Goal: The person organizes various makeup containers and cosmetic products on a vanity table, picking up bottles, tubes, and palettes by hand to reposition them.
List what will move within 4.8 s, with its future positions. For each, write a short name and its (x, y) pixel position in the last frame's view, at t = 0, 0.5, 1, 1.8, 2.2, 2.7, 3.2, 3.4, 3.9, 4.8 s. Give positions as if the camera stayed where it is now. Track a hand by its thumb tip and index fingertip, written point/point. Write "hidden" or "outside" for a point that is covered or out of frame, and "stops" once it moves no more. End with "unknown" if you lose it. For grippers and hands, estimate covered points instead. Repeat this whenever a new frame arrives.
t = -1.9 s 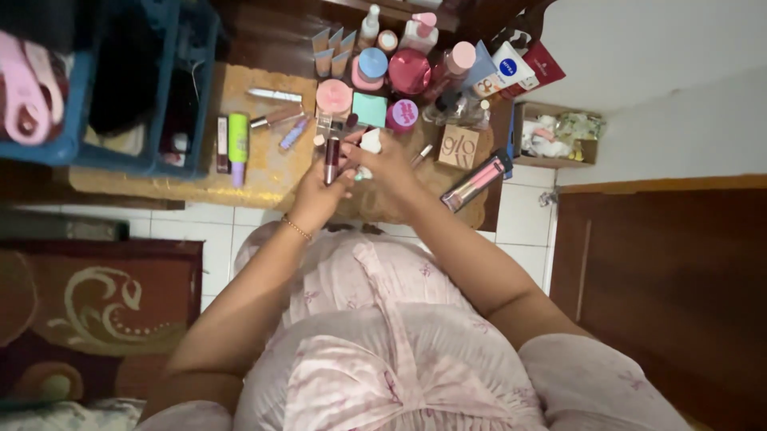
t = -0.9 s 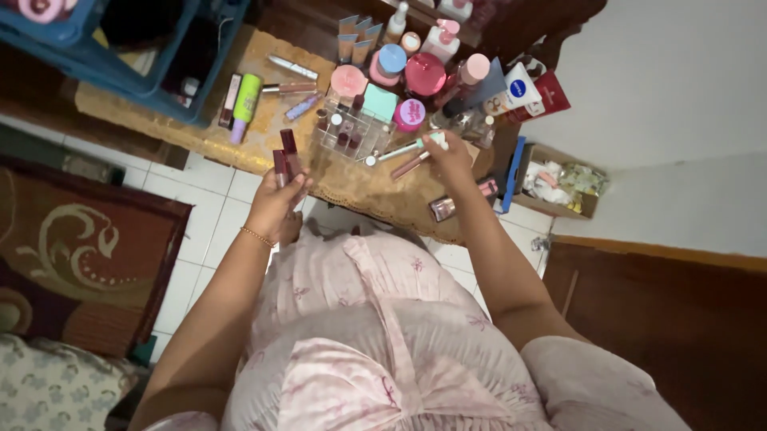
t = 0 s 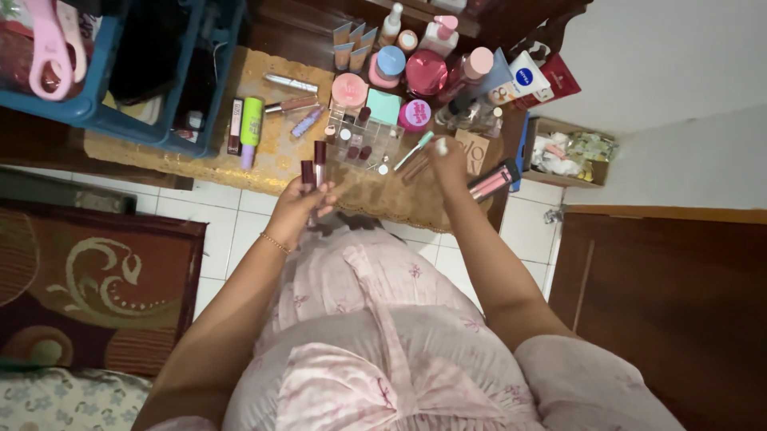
maroon-capped lip gloss tube: (307, 182) (290, 186) (299, 183) (295, 187) (291, 191) (290, 195) (283, 198) (309, 201) (315, 208) (294, 199)
maroon-capped lip gloss tube: (320, 168) (300, 178) (310, 180) (306, 183) (303, 187) (302, 191) (295, 195) (320, 199) (327, 207) (304, 196)
crumpled white tissue: (441, 147) (390, 171) (419, 170) (435, 177) (403, 183) (385, 185) (401, 185) (385, 208) (424, 185) (428, 189)
clear tube with silver cap: (383, 166) (379, 170) (391, 171) (402, 176) (390, 176) (387, 180) (384, 184) (356, 215) (339, 209) (315, 194)
left hand: (324, 185)/(325, 181) (311, 190)/(308, 186) (326, 190)/(315, 186) (319, 195)/(310, 193) (316, 198)/(304, 196) (307, 196)/(305, 190) (315, 203)/(306, 199) (331, 215)/(335, 206) (338, 219)/(345, 208) (320, 202)/(323, 199)
right hand: (425, 148)/(431, 144) (392, 174)/(395, 158) (417, 160)/(408, 157) (420, 168)/(423, 164) (396, 179)/(399, 164) (388, 185)/(389, 171) (400, 180)/(399, 165) (376, 205)/(372, 193) (411, 185)/(421, 172) (384, 195)/(387, 185)

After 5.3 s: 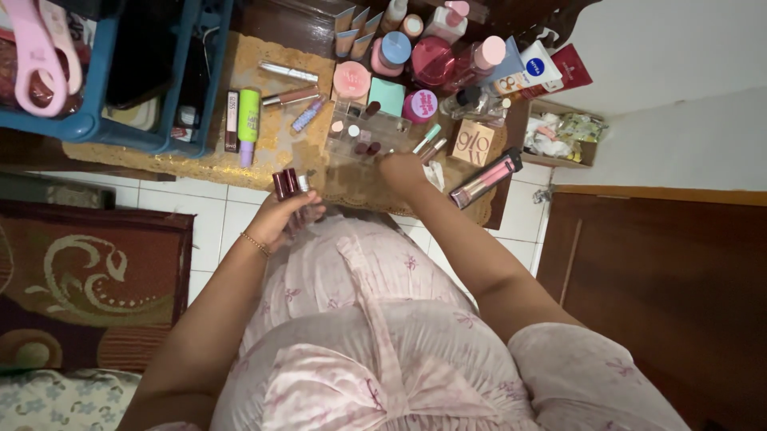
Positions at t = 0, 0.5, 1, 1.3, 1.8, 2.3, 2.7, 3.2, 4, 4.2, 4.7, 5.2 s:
maroon-capped lip gloss tube: (282, 192) (282, 191) (279, 195) (277, 195) (279, 197) (283, 199) (281, 201) (281, 201) (286, 198) (289, 193) (295, 179) (304, 175)
maroon-capped lip gloss tube: (294, 188) (294, 188) (291, 191) (289, 192) (291, 194) (295, 196) (293, 197) (292, 198) (297, 195) (300, 190) (306, 176) (315, 174)
clear tube with silver cap: (304, 187) (305, 187) (301, 190) (300, 190) (301, 192) (304, 194) (303, 196) (303, 196) (307, 194) (311, 190) (317, 176) (324, 174)
left hand: (310, 194)/(313, 193) (310, 194)/(312, 190) (306, 197)/(310, 193) (306, 197)/(309, 192) (307, 200)/(310, 196) (311, 201)/(312, 197) (310, 204)/(311, 200) (309, 204)/(312, 201) (313, 201)/(313, 197) (317, 197)/(317, 195) (323, 183)/(323, 184) (331, 181)/(331, 179)
right hand: (386, 167)/(382, 163) (400, 137)/(402, 130) (395, 124)/(395, 119) (391, 169)/(384, 154) (381, 178)/(384, 170) (380, 177)/(384, 168) (387, 175)/(390, 175) (383, 174)/(387, 166) (384, 178)/(387, 174) (382, 185)/(387, 178) (379, 180)/(380, 174) (379, 177)/(377, 172)

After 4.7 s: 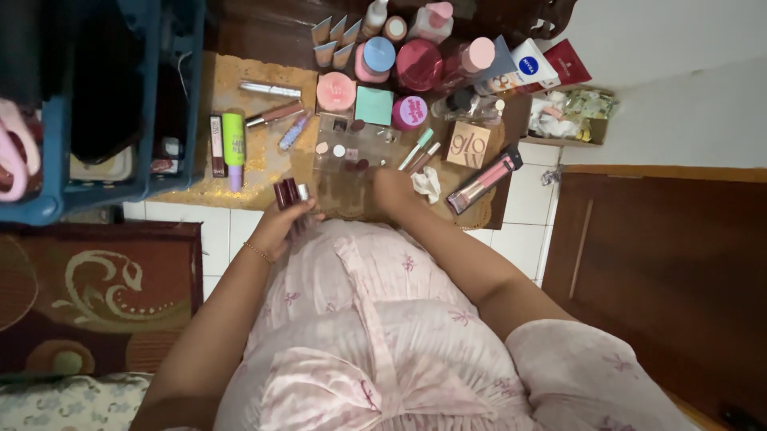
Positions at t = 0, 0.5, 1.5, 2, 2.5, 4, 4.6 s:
maroon-capped lip gloss tube: (282, 199) (291, 194) (287, 201) (283, 210) (284, 212) (281, 218) (277, 215)
maroon-capped lip gloss tube: (292, 195) (301, 191) (298, 197) (294, 207) (295, 209) (292, 215) (289, 213)
clear tube with silver cap: (303, 194) (311, 191) (308, 196) (303, 204) (304, 208) (301, 214) (298, 212)
left hand: (310, 202)/(311, 201) (318, 198)/(319, 194) (312, 205)/(315, 203) (309, 213)/(311, 210) (310, 217)/(312, 211) (308, 222)/(309, 216) (305, 221)/(306, 216)
right hand: (369, 189)/(370, 183) (369, 187)/(367, 182) (374, 188)/(380, 186) (380, 180)/(377, 169) (376, 173)/(376, 166) (376, 183)/(378, 172) (382, 180)/(385, 174)

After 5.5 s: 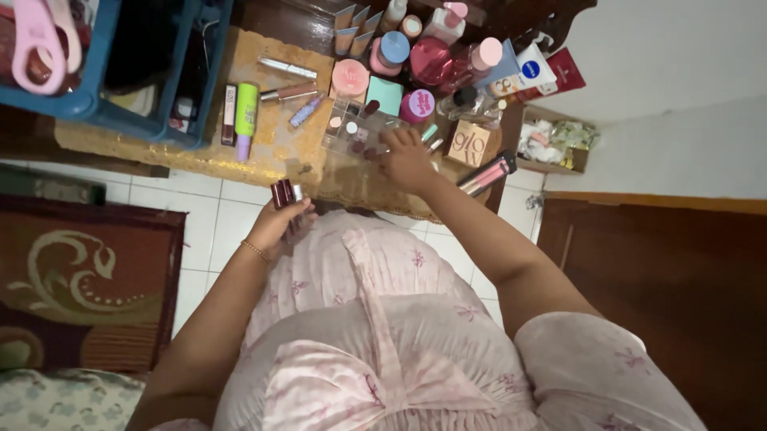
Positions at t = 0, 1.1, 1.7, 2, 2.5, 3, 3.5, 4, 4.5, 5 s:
maroon-capped lip gloss tube: (278, 199) (278, 207) (276, 211) (275, 211) (277, 209) (279, 210) (281, 209) (279, 210) (299, 194) (346, 179)
maroon-capped lip gloss tube: (289, 195) (289, 203) (285, 208) (286, 207) (288, 207) (288, 207) (291, 206) (290, 207) (311, 193) (356, 179)
clear tube with silver cap: (298, 194) (300, 197) (298, 203) (298, 203) (302, 203) (303, 202) (307, 201) (307, 203) (339, 192) (405, 186)
small red trinket: hidden hidden hidden hidden (388, 166) (388, 166) (399, 163) (411, 159) (424, 155) (466, 157)
left hand: (306, 202)/(304, 200) (307, 207)/(306, 210) (304, 213)/(304, 211) (304, 214)/(303, 213) (306, 213)/(304, 214) (307, 211)/(304, 214) (308, 211)/(306, 213) (309, 213)/(307, 214) (326, 201)/(325, 200) (370, 191)/(366, 188)
right hand: (384, 172)/(378, 161) (372, 167)/(374, 165) (374, 173)/(375, 163) (376, 173)/(378, 166) (390, 141)/(393, 132) (395, 179)/(396, 168) (387, 179)/(390, 171) (391, 178)/(396, 170) (434, 157)/(429, 151) (478, 160)/(467, 144)

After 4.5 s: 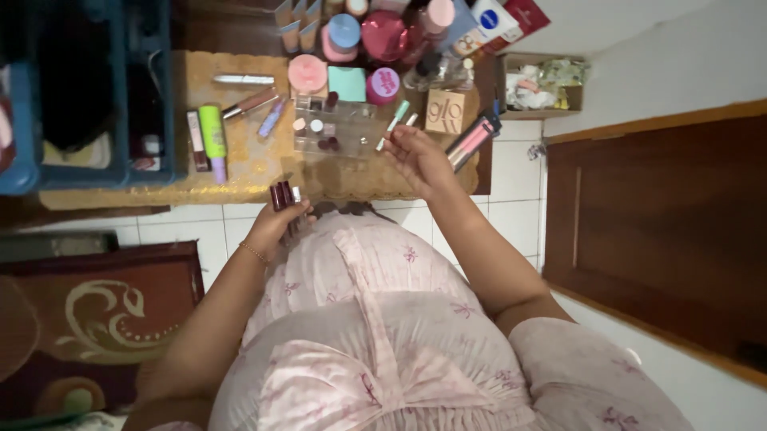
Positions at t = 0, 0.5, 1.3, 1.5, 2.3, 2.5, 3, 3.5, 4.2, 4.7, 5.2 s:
maroon-capped lip gloss tube: (276, 201) (318, 176) (268, 205) (272, 197) (309, 190) (291, 182) (277, 187) (284, 190) (313, 157) (302, 178) (300, 185)
maroon-capped lip gloss tube: (288, 198) (327, 174) (278, 200) (284, 193) (321, 190) (302, 182) (288, 187) (295, 186) (326, 148) (320, 173) (342, 163)
crumpled white tissue: (408, 152) (408, 152) (408, 152) (408, 152) (408, 152) (408, 152) (408, 152) (408, 152) (373, 123) (375, 136) (377, 143)
clear tube with silver cap: (297, 196) (348, 176) (286, 195) (289, 187) (341, 190) (376, 147) (377, 113) (352, 115) stops
small red trinket: (392, 135) (431, 129) hidden hidden hidden hidden hidden hidden hidden hidden hidden
left hand: (304, 203)/(304, 201) (345, 184)/(342, 181) (295, 204)/(295, 202) (297, 197)/(303, 189) (337, 205)/(336, 192) (317, 185)/(318, 178) (299, 188)/(301, 180) (298, 179)/(305, 171) (325, 156)/(330, 133) (325, 181)/(323, 179) (318, 188)/(319, 185)
right hand: (402, 135)/(397, 130) (444, 130)/(431, 115) (357, 106)/(360, 100) (351, 124)/(353, 120) (348, 183)/(343, 178) (384, 139)/(385, 133) (378, 118)/(381, 104) (399, 109)/(405, 101) (380, 105)/(375, 85) (376, 139)/(364, 126) (356, 148)/(355, 137)

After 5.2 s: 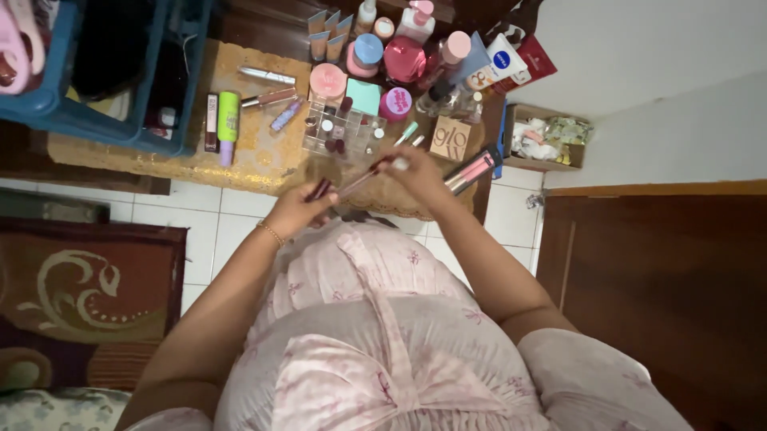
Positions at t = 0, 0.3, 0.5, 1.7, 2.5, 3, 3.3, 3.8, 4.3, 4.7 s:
maroon-capped lip gloss tube: (318, 193) (295, 196) (297, 188) (362, 140) stops
maroon-capped lip gloss tube: (363, 178) (375, 141) (371, 143) hidden hidden (369, 138) hidden hidden hidden hidden
maroon-capped lip gloss tube: (331, 145) (331, 145) (331, 145) (331, 145) (331, 145) (340, 146) (348, 158) (348, 169) (360, 175) (365, 171)
crumpled white tissue: (400, 164) (381, 161) hidden hidden hidden hidden (380, 139) (389, 135) (395, 150) (396, 150)
left hand: (336, 198)/(335, 196) (305, 182)/(305, 184) (298, 178)/(303, 176) (299, 170)/(295, 161) (292, 178)/(291, 169) (291, 178)/(290, 169) (318, 168)/(321, 155) (333, 165)/(353, 161) (351, 171)/(366, 174) (357, 185)/(368, 170)
right hand: (379, 166)/(379, 155) (379, 149)/(377, 130) (375, 148)/(372, 132) (360, 141)/(360, 127) (362, 147)/(346, 135) (362, 160)/(349, 151) (364, 141)/(365, 128) (368, 132)/(367, 137) (382, 145)/(374, 143) (380, 154)/(375, 149)

